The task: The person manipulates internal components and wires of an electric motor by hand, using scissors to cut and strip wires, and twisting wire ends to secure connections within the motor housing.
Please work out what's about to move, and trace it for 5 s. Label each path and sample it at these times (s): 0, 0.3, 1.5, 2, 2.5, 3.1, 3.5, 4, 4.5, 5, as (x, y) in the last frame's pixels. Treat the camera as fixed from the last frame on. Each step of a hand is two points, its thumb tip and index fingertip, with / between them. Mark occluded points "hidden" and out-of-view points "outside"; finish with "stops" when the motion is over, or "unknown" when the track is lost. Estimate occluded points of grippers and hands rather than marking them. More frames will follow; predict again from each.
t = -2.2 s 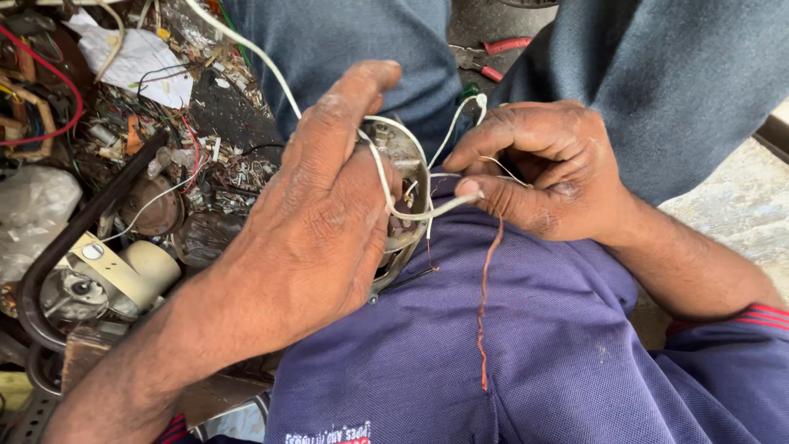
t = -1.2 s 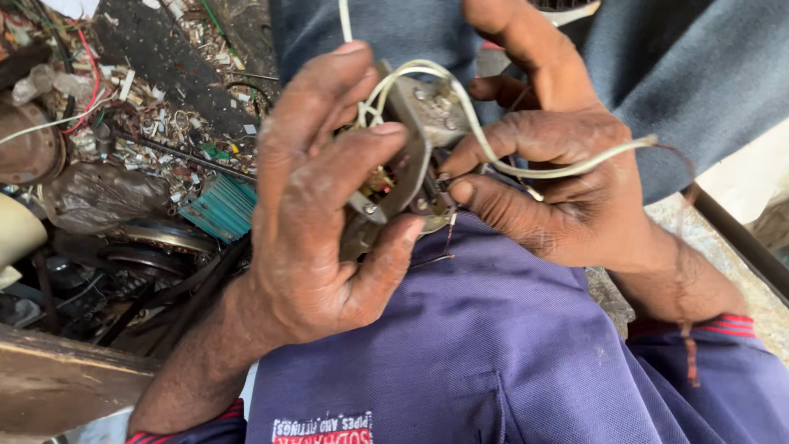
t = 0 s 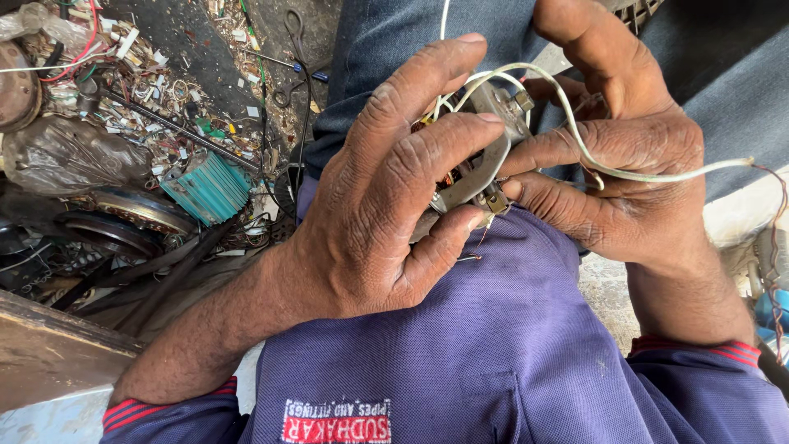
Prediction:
electric motor with white wires: (475, 154) (475, 154) (473, 153) (474, 154) (480, 157) (482, 162) (483, 163) (488, 167) (495, 171) (502, 175)
left hand: (476, 213)/(475, 134) (480, 212)/(475, 128) (484, 213)/(473, 113) (485, 215)/(475, 109) (485, 214)/(481, 115) (491, 217)/(485, 119) (489, 221)/(488, 118) (491, 225)/(489, 121) (486, 228)/(480, 116) (490, 226)/(489, 117)
right hand: (506, 194)/(509, 154) (505, 194)/(509, 152) (506, 175)/(514, 160) (525, 173)/(527, 159) (515, 189)/(526, 156) (522, 193)/(517, 112) (528, 213)/(495, 168) (532, 207)/(509, 175) (537, 213)/(525, 183) (566, 229)/(514, 192)

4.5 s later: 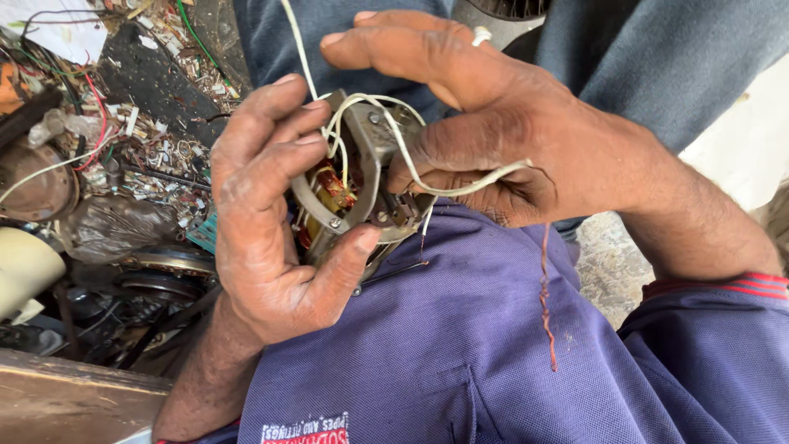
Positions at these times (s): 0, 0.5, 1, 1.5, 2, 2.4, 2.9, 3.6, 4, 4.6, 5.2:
electric motor with white wires: (360, 179) (370, 180) (356, 186) (342, 181) (355, 177) (365, 172) (380, 172) (384, 168) (378, 172) (371, 175) (367, 173)
left hand: (374, 231)/(311, 138) (379, 228)/(322, 136) (363, 227)/(299, 134) (363, 233)/(295, 144) (365, 228)/(297, 130) (368, 227)/(309, 127) (371, 221)/(315, 130) (373, 218)/(312, 127) stops
right hand: (428, 204)/(390, 182) (466, 211)/(384, 193) (459, 189)/(469, 122) (461, 213)/(471, 189) (438, 173)/(441, 168) (427, 202)/(431, 186) (442, 206)/(457, 181) (443, 198)/(455, 181) (438, 199)/(450, 184) (429, 208)/(441, 178) (413, 192)/(433, 165)

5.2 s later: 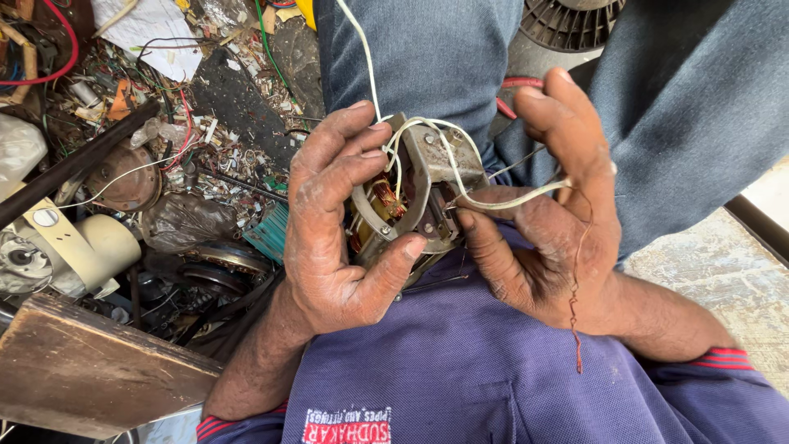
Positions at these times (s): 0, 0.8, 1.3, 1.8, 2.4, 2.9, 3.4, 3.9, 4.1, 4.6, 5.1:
electric motor with white wires: (417, 195) (425, 194) (424, 195) (425, 195) (423, 195) (460, 186) (475, 216) (480, 210) (481, 211) (485, 210) (480, 218)
left hand: (419, 239)/(372, 150) (424, 238)/(382, 148) (423, 237)/(383, 149) (421, 237)/(384, 149) (422, 238)/(383, 156) (453, 220)/(450, 191) (459, 226)/(470, 180) (466, 211)/(475, 189) (459, 216)/(468, 186) (483, 217)/(489, 184) (487, 211)/(481, 171)
right hand: (458, 213)/(479, 189) (467, 215)/(483, 197) (468, 210)/(487, 188) (459, 217)/(485, 187) (458, 224)/(465, 206) (469, 216)/(470, 202) (487, 227)/(495, 200) (483, 232)/(492, 204) (492, 232)/(501, 198) (491, 218)/(497, 193) (475, 229)/(488, 201)

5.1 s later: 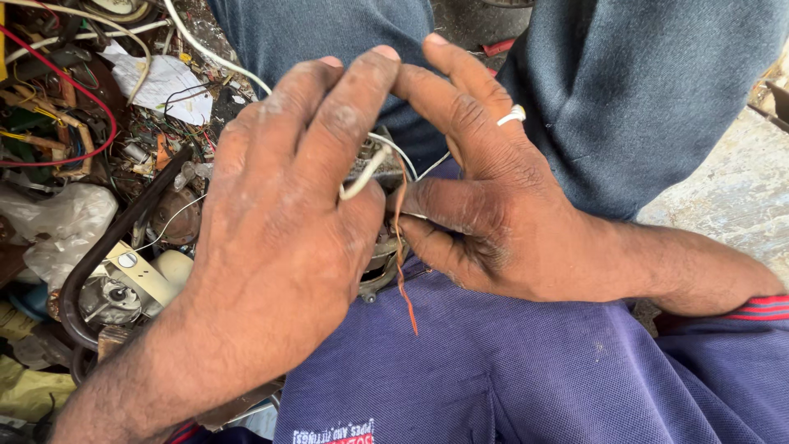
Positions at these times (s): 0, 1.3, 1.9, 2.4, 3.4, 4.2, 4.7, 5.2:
electric motor with white wires: (385, 222) (392, 271) (400, 259) (387, 254) (408, 260) (380, 271) (374, 262) (324, 236)
left hand: (377, 218)/(361, 177) (431, 222)/(453, 167) (405, 213)/(418, 162) (406, 230)/(460, 151) (417, 213)/(407, 178) (416, 247)/(382, 235) (363, 232)/(375, 192) (327, 234)/(283, 173)
right hand: (393, 231)/(400, 199) (416, 256)/(408, 226) (422, 233)/(420, 212) (407, 237)/(402, 187) (425, 244)/(424, 224) (417, 248)/(418, 230) (408, 236)/(408, 216) (363, 234)/(306, 183)

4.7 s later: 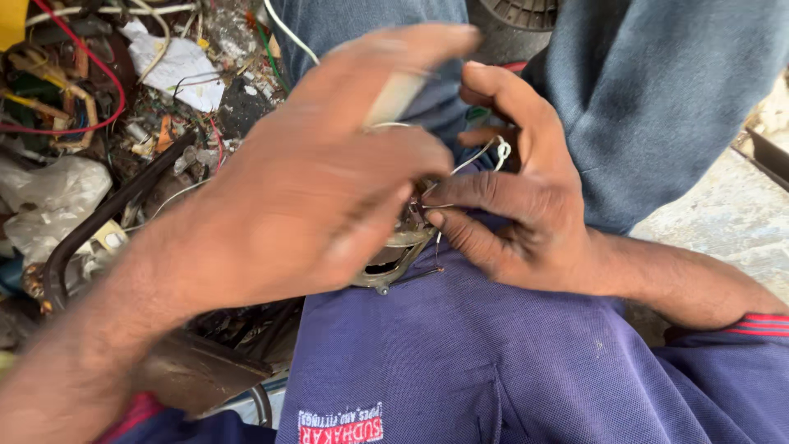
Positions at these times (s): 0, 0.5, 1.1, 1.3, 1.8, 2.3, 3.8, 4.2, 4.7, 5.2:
electric motor with white wires: (397, 241) (259, 258) (262, 251) (258, 252) (225, 287) (227, 296) (240, 297) (282, 255) (136, 306) outside
left hand: (397, 204)/(416, 165) (359, 204)/(325, 139) (372, 215)/(320, 132) (379, 213)/(315, 130) (375, 219)/(358, 179) (374, 228)/(357, 180) (419, 279)/(249, 206) (404, 258)/(235, 155) (254, 313)/(190, 128) outside
right hand: (433, 219)/(436, 198) (393, 209)/(347, 150) (392, 229)/(378, 200) (412, 217)/(390, 182) (423, 238)/(419, 210) (406, 238)/(384, 204) (472, 109)/(472, 4) (485, 57)/(450, 39) (393, 242)/(358, 115) outside

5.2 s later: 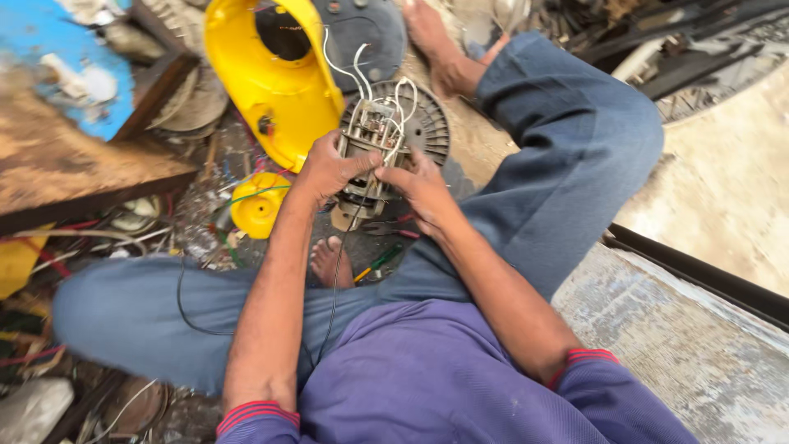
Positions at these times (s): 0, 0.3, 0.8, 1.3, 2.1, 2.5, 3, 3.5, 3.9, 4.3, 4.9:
electric motor with white wires: (370, 154) (383, 143) (389, 144) stops
thin black wire: (330, 308) (330, 308) (330, 308) (330, 308) (345, 236) (320, 327) (295, 307) (298, 301) (300, 295) (302, 311) (323, 310)
left hand: (379, 158)/(369, 142) (386, 145)/(371, 144) (398, 131)/(376, 140) (326, 162)/(324, 159) (355, 238)/(354, 242) (285, 226)/(291, 231) (278, 216)/(286, 221) (282, 216)/(294, 223) (277, 211)/(281, 201) (290, 206)/(309, 209) (365, 190)/(363, 152)
right hand: (378, 174)/(382, 139) (390, 163)/(402, 138) (407, 178)/(413, 156) (407, 176)/(421, 160) (371, 243)/(366, 236) (442, 160)/(460, 130) (452, 88)/(451, 85) (456, 93)/(456, 89) (468, 86)/(467, 89) (468, 110)/(499, 76) (423, 69)/(425, 69)

